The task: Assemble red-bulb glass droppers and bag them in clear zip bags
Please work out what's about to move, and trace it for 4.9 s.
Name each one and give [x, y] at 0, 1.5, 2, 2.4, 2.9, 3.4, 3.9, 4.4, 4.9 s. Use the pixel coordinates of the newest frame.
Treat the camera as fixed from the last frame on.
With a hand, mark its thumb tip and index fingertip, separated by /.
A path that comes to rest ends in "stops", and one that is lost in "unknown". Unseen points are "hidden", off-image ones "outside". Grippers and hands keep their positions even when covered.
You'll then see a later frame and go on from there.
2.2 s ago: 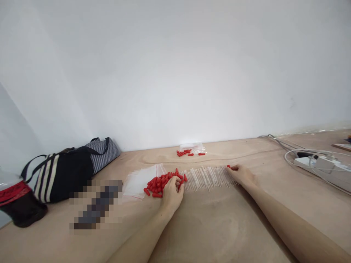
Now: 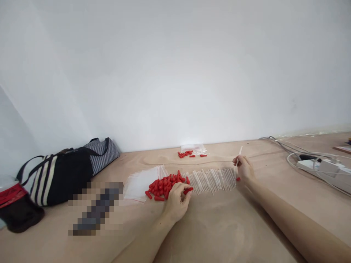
red rubber bulb: [188, 190] [187, 190] [187, 191] [188, 193] [189, 193] [189, 195] [190, 194] [190, 191] [223, 166]
clear glass dropper tube: [239, 155] [199, 189] [200, 191] [200, 193] [201, 193] [201, 195] [201, 194] [202, 191] [230, 175]
right hand: [238, 156]/[232, 160] [204, 191]/[200, 192] [202, 194]/[200, 197] [204, 195]/[200, 198] [204, 194]/[200, 197] [204, 195]/[200, 199] [201, 193]/[198, 198] [206, 190]/[200, 190] [230, 175]/[227, 175]

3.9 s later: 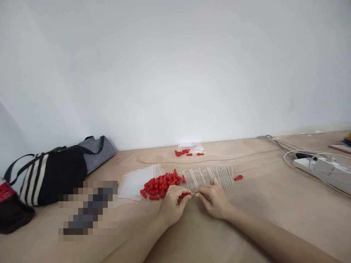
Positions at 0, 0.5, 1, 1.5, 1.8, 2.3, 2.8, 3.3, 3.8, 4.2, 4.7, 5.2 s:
red rubber bulb: [239, 178] [239, 178] [239, 178] [239, 178] [237, 179] [230, 184] [219, 192] [200, 205] [206, 204] [209, 206] [203, 192] [202, 195]
red rubber bulb: [185, 194] [186, 191] [221, 166] stops
clear glass dropper tube: [197, 194] [198, 191] [227, 175] [228, 179] stops
clear glass dropper tube: hidden hidden hidden hidden hidden hidden [234, 169] [196, 205] [185, 185] [189, 190] [192, 193] [192, 195]
left hand: [191, 195]/[192, 196] [190, 195]/[189, 187] [183, 192]/[186, 187] [183, 192]/[185, 190] [184, 193]/[186, 191] [184, 193]/[186, 192] [184, 193]/[187, 191] [200, 198]/[196, 189] [183, 189]/[187, 187] [186, 193]/[189, 194] [188, 195]/[194, 193] [188, 196]/[193, 196]
right hand: [197, 193]/[195, 198] [203, 190]/[197, 190] [227, 175]/[224, 174] [239, 171]/[240, 171] [233, 171]/[236, 176] [231, 173]/[234, 181] [228, 165]/[232, 174] [192, 189]/[194, 195] [198, 198]/[204, 199] [211, 207]/[210, 211] [200, 194]/[198, 195] [199, 196]/[199, 198]

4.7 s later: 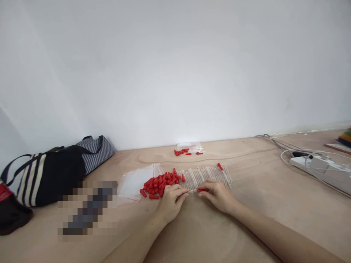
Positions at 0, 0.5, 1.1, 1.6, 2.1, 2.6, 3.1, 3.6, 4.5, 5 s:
red rubber bulb: [202, 190] [201, 193] [203, 196] [202, 196] [201, 187] [215, 155] [227, 165] [231, 165] [227, 165] [231, 167]
clear glass dropper tube: [191, 191] [191, 193] [193, 197] [191, 197] [190, 190] [218, 169] [231, 175] [231, 175] [232, 176] [235, 178]
red rubber bulb: hidden hidden hidden hidden hidden hidden hidden hidden [183, 177] [182, 193]
left hand: [187, 194]/[192, 192] [187, 195]/[192, 195] [187, 197]/[190, 202] [187, 197]/[192, 201] [188, 192]/[193, 192] [188, 192]/[191, 188] [184, 191]/[187, 190] [178, 187]/[181, 187] [183, 175]/[183, 175] [181, 195]/[184, 190]
right hand: [199, 192]/[197, 194] [198, 195]/[198, 197] [198, 199]/[199, 202] [196, 199]/[195, 201] [195, 194]/[195, 181] [214, 163]/[212, 163] [226, 168]/[228, 169] [225, 172]/[228, 174] [225, 171]/[231, 177] [209, 179]/[207, 176]

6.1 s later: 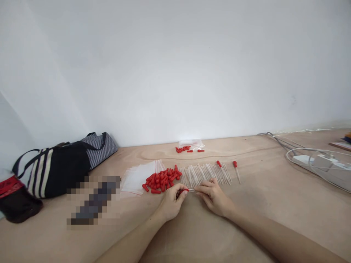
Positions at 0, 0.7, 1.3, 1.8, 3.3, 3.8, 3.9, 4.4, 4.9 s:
red rubber bulb: [219, 164] [219, 164] [219, 164] [219, 164] [219, 164] [222, 160] [226, 159] [225, 162] [223, 162]
clear glass dropper tube: [225, 175] [225, 175] [225, 175] [225, 175] [225, 175] [227, 170] [231, 170] hidden hidden
red rubber bulb: [184, 189] [185, 192] [185, 194] [185, 193] [227, 162] stops
red rubber bulb: hidden hidden hidden hidden hidden [181, 173] [181, 173] [178, 176] [184, 187]
left hand: [187, 192]/[188, 194] [188, 193]/[189, 196] [188, 194]/[190, 197] [189, 195]/[191, 197] [176, 180]/[179, 178] [179, 173]/[181, 176] [180, 172]/[181, 175] [178, 179]/[179, 177] [184, 190]/[187, 184]
right hand: [199, 193]/[193, 195] [206, 192]/[194, 193] [200, 192]/[195, 197] [198, 191]/[194, 198] [223, 168]/[226, 172] [223, 164]/[228, 175] [227, 163]/[232, 173] [228, 167]/[233, 172] [229, 168]/[229, 171]

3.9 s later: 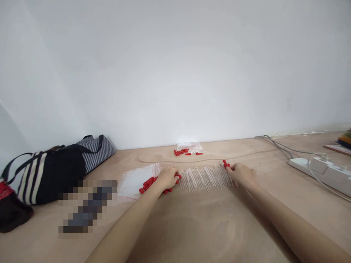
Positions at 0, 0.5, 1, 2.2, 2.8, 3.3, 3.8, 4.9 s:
red rubber bulb: [179, 177] [177, 181] [182, 192] [181, 195] [180, 189] [180, 191] [180, 191] [181, 194]
clear glass dropper tube: hidden hidden hidden [208, 176] [193, 188] [192, 190] [192, 190] [193, 193]
left hand: [179, 176]/[180, 179] [177, 183]/[178, 181] [182, 195]/[186, 189] [183, 199]/[179, 196] [184, 193]/[182, 190] [186, 194]/[182, 193] [186, 194]/[182, 193] [188, 197]/[186, 195]
right hand: [226, 166]/[231, 177] [227, 170]/[232, 176] [228, 172]/[228, 175] [211, 176]/[209, 176] [199, 191]/[190, 189] [200, 192]/[189, 189] [198, 192]/[190, 191] [202, 195]/[189, 192]

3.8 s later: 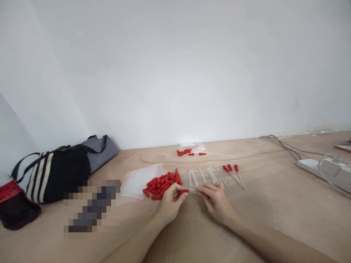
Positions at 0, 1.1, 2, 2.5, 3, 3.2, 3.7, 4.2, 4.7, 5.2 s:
red rubber bulb: [184, 191] [185, 195] [187, 195] [187, 194] [229, 166] stops
clear glass dropper tube: [196, 191] [196, 193] [197, 194] [198, 194] hidden hidden hidden hidden hidden [235, 178]
red rubber bulb: hidden hidden hidden hidden hidden hidden hidden [171, 184] [188, 194] [185, 191]
clear glass dropper tube: hidden hidden hidden hidden hidden hidden hidden hidden [220, 176] [198, 189]
left hand: [189, 194]/[185, 193] [192, 197]/[190, 195] [192, 199]/[191, 192] [189, 198]/[193, 195] [176, 186]/[179, 185] [174, 187]/[176, 184] [174, 190]/[175, 185] [178, 182]/[174, 185] [184, 197]/[186, 199] [187, 195]/[190, 191]
right hand: [202, 193]/[194, 192] [206, 195]/[192, 192] [202, 194]/[195, 196] [201, 196]/[193, 196] [230, 171]/[228, 174] [230, 173]/[228, 173] [227, 172]/[227, 175] [228, 176]/[227, 174] [220, 176]/[219, 179] [205, 193]/[198, 194]

